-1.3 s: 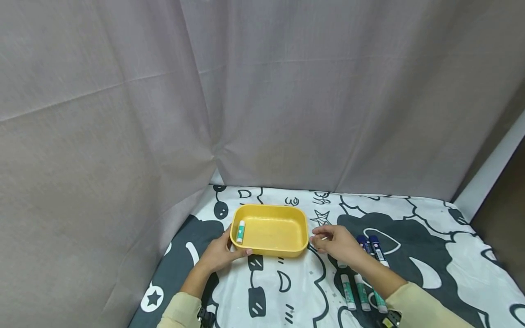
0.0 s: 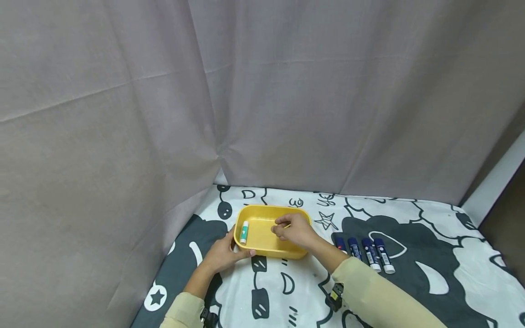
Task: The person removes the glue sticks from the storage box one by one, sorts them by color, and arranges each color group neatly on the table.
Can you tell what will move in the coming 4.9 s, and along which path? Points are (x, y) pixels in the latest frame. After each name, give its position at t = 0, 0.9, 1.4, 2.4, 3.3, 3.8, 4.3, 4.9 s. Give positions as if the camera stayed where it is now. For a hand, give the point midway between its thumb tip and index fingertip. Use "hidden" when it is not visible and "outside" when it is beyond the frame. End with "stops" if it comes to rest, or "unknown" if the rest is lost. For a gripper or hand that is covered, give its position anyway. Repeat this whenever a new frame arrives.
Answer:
green and white glue stick: (244, 232) (244, 232) (244, 232) (244, 232) (242, 231) (242, 230) (248, 225) (256, 224)
right hand: (282, 226) (271, 227) (264, 229) (253, 232) (252, 229) (251, 228) (258, 223) (266, 221)

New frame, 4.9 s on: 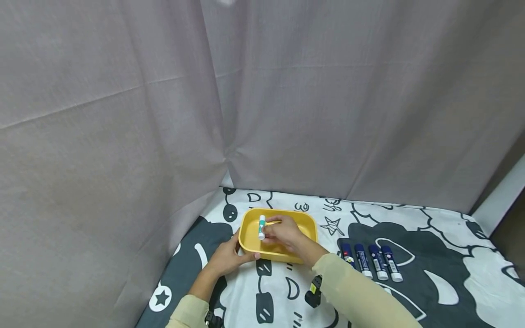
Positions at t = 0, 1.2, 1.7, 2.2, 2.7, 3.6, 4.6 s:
green and white glue stick: (262, 227) (293, 230) (310, 235) (329, 241) (346, 249) (388, 273) (404, 299)
right hand: (272, 225) (303, 226) (320, 230) (339, 237) (357, 244) (398, 270) (414, 297)

